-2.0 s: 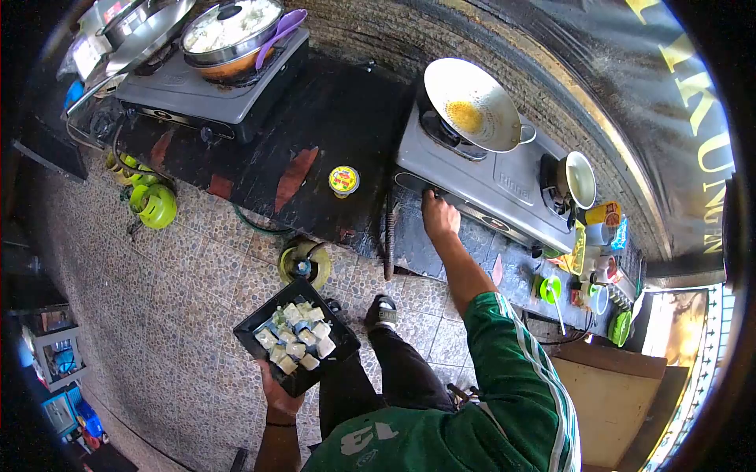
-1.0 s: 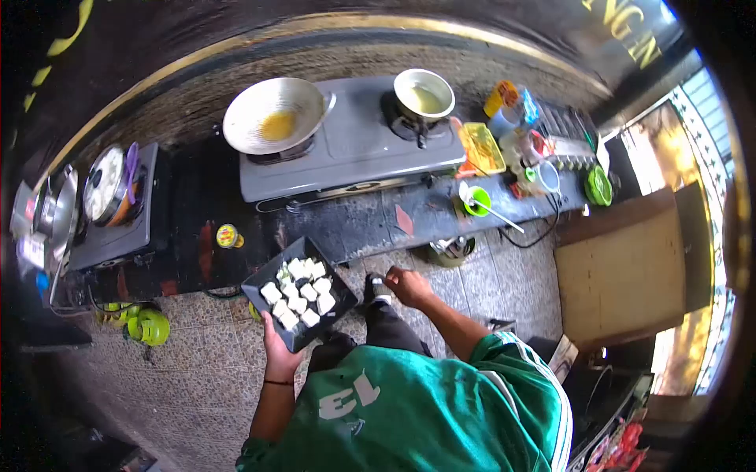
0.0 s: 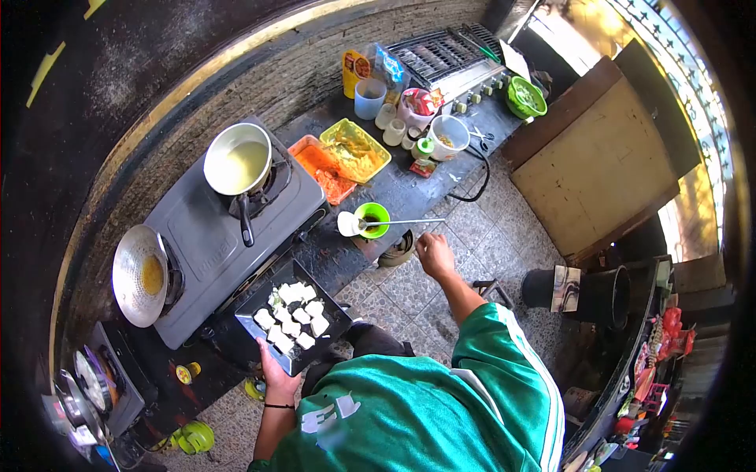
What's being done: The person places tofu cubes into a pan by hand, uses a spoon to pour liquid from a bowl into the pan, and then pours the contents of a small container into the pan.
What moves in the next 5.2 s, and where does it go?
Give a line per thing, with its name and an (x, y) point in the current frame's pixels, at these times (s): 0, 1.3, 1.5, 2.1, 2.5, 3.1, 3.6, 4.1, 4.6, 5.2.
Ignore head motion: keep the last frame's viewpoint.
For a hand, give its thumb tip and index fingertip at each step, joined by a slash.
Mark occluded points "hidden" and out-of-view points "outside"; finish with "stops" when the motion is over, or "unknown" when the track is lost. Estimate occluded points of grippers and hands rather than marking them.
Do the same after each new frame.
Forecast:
black square plate: (293, 316) (209, 380) (206, 375) (199, 363) (203, 377) (190, 399) (192, 397) (196, 396) (205, 403) (215, 424)
white tofu cube: hidden (216, 350) (212, 345) (189, 328) (163, 293) (181, 373) (183, 369) (167, 353) (142, 276) (142, 275)
left hand: (256, 337)/(279, 317) (190, 398)/(206, 378) (188, 394)/(204, 374) (180, 384)/(196, 362) (191, 401)/(199, 379) (188, 425)/(191, 403) (188, 422)/(192, 401) (191, 421)/(195, 398) (205, 429)/(205, 408) (218, 449)/(217, 428)
right hand: (417, 243)/(423, 245) (216, 362)/(202, 350) (210, 356)/(201, 345) (183, 339)/(176, 329) (152, 307)/(154, 297) (174, 382)/(167, 376) (180, 380)/(171, 375) (163, 366)/(157, 358) (138, 290)/(138, 275) (123, 269)/(120, 262)

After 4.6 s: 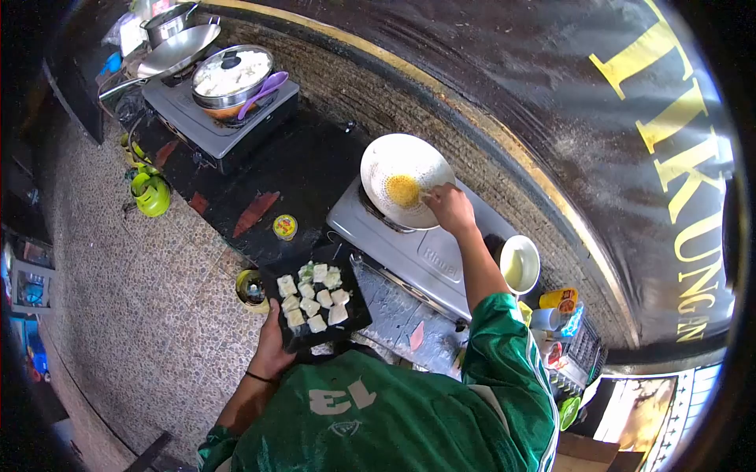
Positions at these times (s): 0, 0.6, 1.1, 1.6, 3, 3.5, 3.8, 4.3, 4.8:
black square plate: (315, 297) (284, 308) (302, 310) (309, 322) (281, 298) (279, 296) (290, 288) (309, 293) (303, 302)
white tofu cube: (425, 195) (404, 178) stops
white tofu cube: hidden hidden (326, 292) (327, 298) (421, 190) (412, 185) stops
left hand: (274, 298)/(300, 293) (244, 315)/(272, 307) (261, 301)/(291, 301) (266, 310)/(299, 311) (242, 298)/(271, 293) (241, 300)/(269, 294) (249, 289)/(277, 284) (264, 284)/(296, 285) (262, 291)/(293, 292)
right hand: (425, 201)/(434, 197) (438, 177)/(438, 168) (349, 298)/(353, 287) (324, 310)/(333, 290) (425, 185)/(431, 180) (433, 171)/(439, 169) (427, 193)/(429, 180) (325, 277)/(327, 261) (313, 287)/(304, 268)

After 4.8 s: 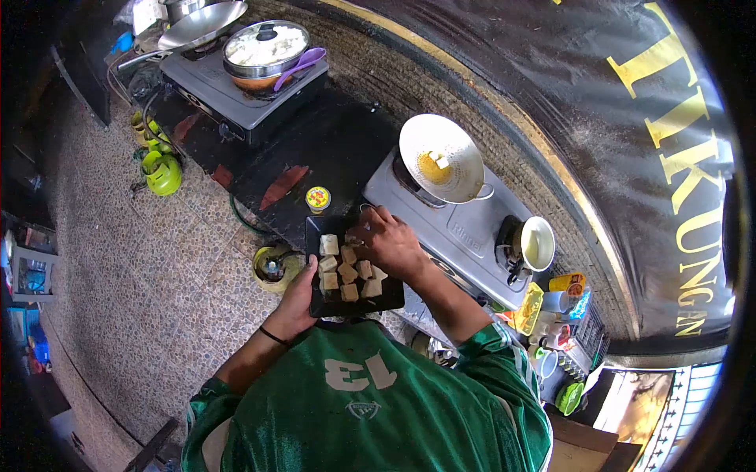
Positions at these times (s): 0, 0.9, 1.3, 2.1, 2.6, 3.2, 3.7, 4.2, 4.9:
white tofu cube: hidden hidden hidden hidden hidden hidden hidden (352, 267) (443, 161)
right hand: (361, 251)/(353, 233) (344, 256)/(358, 248) (343, 257)/(358, 250) (341, 262)/(353, 253) (345, 262)/(356, 251) (351, 269)/(359, 256) (352, 278)/(358, 260) (351, 275)/(356, 261) (439, 166)/(444, 160)

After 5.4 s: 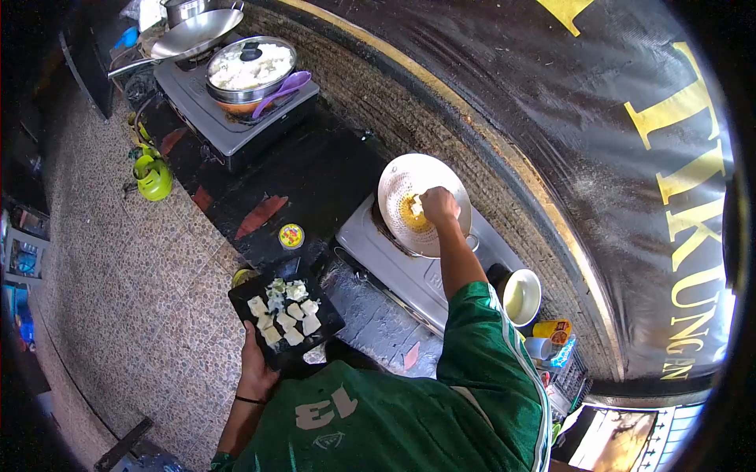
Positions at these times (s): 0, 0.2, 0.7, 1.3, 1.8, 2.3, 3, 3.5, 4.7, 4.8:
black square plate: (286, 315) (290, 309) (306, 303) (311, 316) (310, 315) (316, 318) (324, 315) (313, 312) (302, 305) (305, 305)
white tofu cube: hidden hidden hidden hidden hidden (312, 291) (321, 290) (419, 230) (425, 224) (425, 224)
white tofu cube: hidden hidden hidden hidden hidden hidden hidden (331, 291) (318, 283) (322, 281)
left hand: (248, 320)/(275, 313) (251, 314)/(279, 307) (265, 302)/(294, 299) (268, 307)/(299, 308) (266, 307)/(298, 309) (272, 309)/(302, 309) (280, 307)/(311, 309) (275, 307)/(304, 307) (260, 305)/(289, 297) (261, 304)/(291, 298)
right hand: (421, 199)/(428, 199) (439, 197)/(440, 197) (343, 292)/(342, 272) (316, 294)/(315, 279) (317, 294)/(325, 280) (318, 302)/(315, 283) (329, 300)/(325, 288) (415, 236)/(417, 228) (435, 233)/(437, 224) (389, 266)/(390, 256)

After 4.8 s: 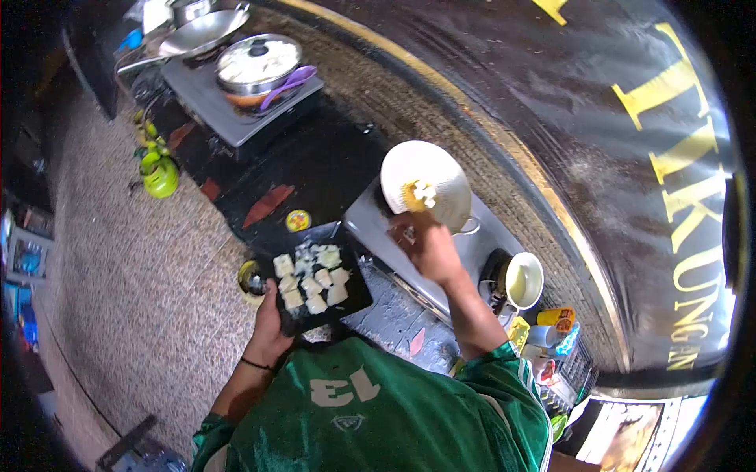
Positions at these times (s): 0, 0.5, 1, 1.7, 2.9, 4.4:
black square plate: (313, 280) (317, 285) (314, 290) (318, 289) (334, 289) (319, 283)
white tofu cube: (330, 256) (332, 267) (329, 270) (336, 271) (351, 271) (414, 190)
left hand: (271, 279)/(300, 274) (272, 280)/(302, 279) (270, 283)/(300, 283) (275, 282)/(305, 282) (291, 283)/(322, 283) (281, 286)/(308, 280)
right hand: (395, 236)/(395, 227) (343, 274)/(334, 258) (335, 280)/(328, 259) (346, 277)/(340, 258) (355, 276)/(346, 260) (410, 193)/(413, 186)

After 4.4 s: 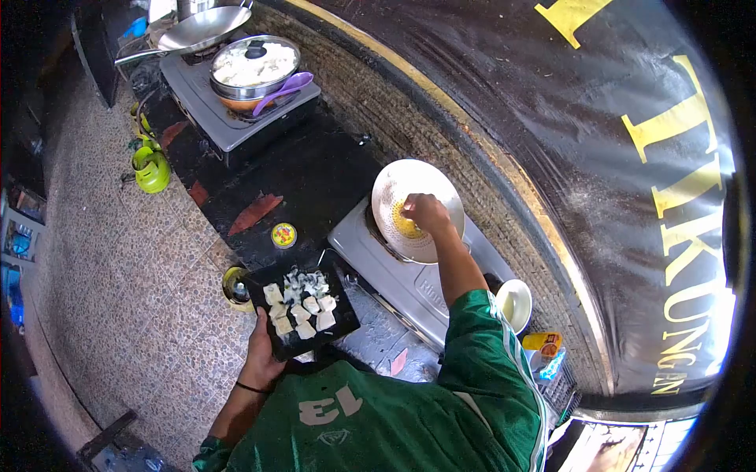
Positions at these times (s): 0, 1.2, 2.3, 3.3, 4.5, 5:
black square plate: (300, 306) (293, 309) (311, 318) (322, 343) stops
left hand: (260, 306)/(288, 301) (251, 314)/(279, 307) (269, 307)/(298, 310) (286, 317)/(312, 327) (289, 316)/(316, 329) (291, 315)/(321, 328)
right hand: (401, 215)/(404, 207) (420, 206)/(425, 202) (309, 322)/(307, 297) (306, 325)/(311, 301) (301, 323)/(314, 306) (310, 324)/(316, 310)

